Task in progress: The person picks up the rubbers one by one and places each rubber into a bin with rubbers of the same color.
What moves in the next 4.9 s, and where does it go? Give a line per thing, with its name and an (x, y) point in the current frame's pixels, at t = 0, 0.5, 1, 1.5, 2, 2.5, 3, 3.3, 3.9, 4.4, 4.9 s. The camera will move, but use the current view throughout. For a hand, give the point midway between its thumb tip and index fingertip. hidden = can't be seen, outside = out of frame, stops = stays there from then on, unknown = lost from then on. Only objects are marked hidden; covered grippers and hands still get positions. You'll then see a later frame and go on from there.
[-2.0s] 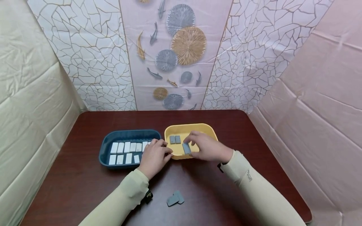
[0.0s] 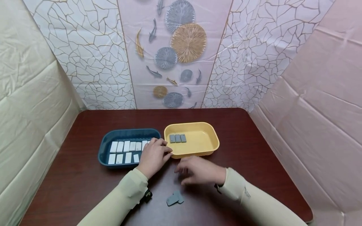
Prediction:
grey rubber: (179, 197) (180, 197) (184, 191) (195, 145) (193, 134) (189, 137) stops
right hand: (182, 176) (183, 196) (189, 189) (199, 146) (196, 135) (193, 137) (192, 137) (193, 137) (186, 163) (177, 196) (177, 197)

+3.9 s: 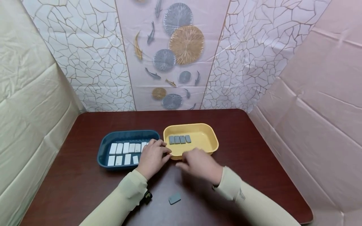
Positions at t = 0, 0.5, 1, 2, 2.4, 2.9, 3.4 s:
grey rubber: (175, 199) (174, 199) (173, 199) (197, 136) (195, 136) (193, 138) (194, 140)
right hand: (185, 164) (177, 197) (176, 198) (199, 138) (198, 137) (196, 139) (193, 141)

